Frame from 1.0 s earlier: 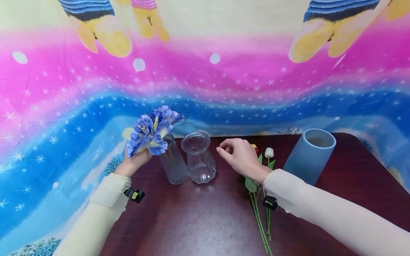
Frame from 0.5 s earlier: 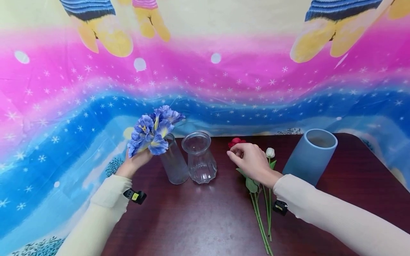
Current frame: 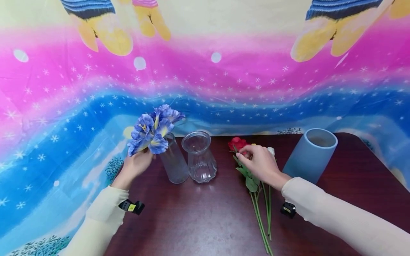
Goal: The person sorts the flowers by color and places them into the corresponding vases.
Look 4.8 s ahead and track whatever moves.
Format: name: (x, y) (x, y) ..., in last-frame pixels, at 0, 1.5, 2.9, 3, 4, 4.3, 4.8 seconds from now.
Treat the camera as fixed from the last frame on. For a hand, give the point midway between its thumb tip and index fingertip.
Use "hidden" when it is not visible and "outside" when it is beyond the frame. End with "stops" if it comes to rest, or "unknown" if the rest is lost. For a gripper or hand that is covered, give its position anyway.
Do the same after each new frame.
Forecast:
red rose with shorter leafy stem: (254, 185) (254, 185) (254, 185) (252, 178) (254, 169) (256, 160) (256, 142)
left hand: (157, 147) (188, 156) stops
right hand: (240, 156) (254, 167) (260, 206) (260, 207) (260, 191) (258, 182) (253, 166)

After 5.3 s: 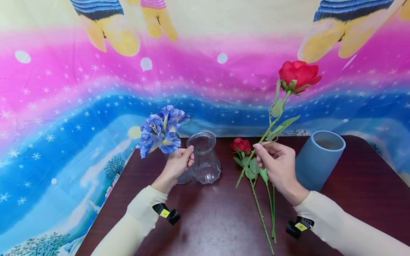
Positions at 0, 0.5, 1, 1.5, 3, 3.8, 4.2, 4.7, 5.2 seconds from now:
red rose with shorter leafy stem: (275, 121) (282, 105) (288, 101) (276, 92) (220, 111) (210, 116) (208, 123) stops
right hand: (258, 147) (255, 132) (247, 126) (236, 120) (208, 133) (204, 141) (203, 142) (204, 137) (210, 138)

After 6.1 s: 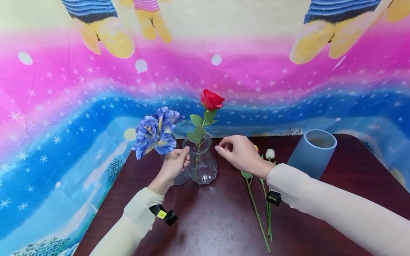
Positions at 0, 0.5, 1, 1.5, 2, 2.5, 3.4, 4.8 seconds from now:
red rose with longer leafy stem: (247, 176) (247, 176) (247, 176) (247, 176) (247, 176) (247, 176) (248, 173) (245, 166)
right hand: (218, 150) (228, 155) (237, 164) (245, 175) (252, 190) (256, 198) (257, 199) (248, 196)

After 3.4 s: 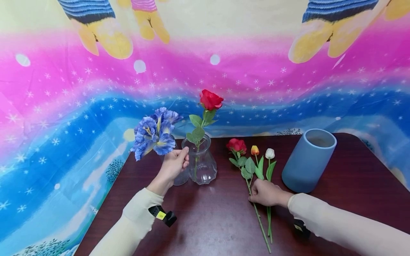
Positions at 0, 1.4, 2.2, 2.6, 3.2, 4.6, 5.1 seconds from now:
red rose with longer leafy stem: (246, 174) (244, 167) (242, 159) (245, 153) (251, 141) (269, 118) (277, 109)
right hand: (257, 199) (248, 196) (247, 191) (246, 185) (242, 178) (241, 156) (240, 145)

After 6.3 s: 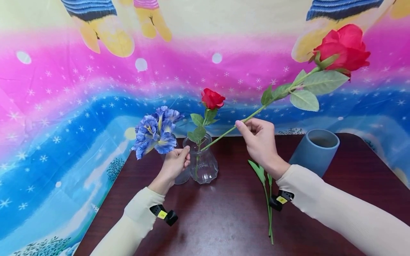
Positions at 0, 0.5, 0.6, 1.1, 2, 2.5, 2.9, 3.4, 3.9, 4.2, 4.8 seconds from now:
red rose with longer leafy stem: (288, 90) (281, 88) (276, 90) (255, 95) (227, 101) (220, 105) (217, 107) (217, 108) (219, 110) (219, 110) (220, 115)
right hand: (239, 127) (232, 125) (230, 125) (220, 131) (208, 140) (205, 144) stops

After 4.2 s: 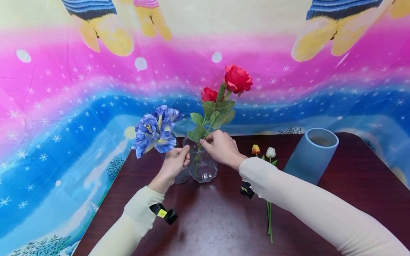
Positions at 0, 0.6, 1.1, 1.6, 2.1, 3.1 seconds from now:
right hand: (203, 145) (202, 143) (203, 142) (205, 144) (211, 149) (232, 155)

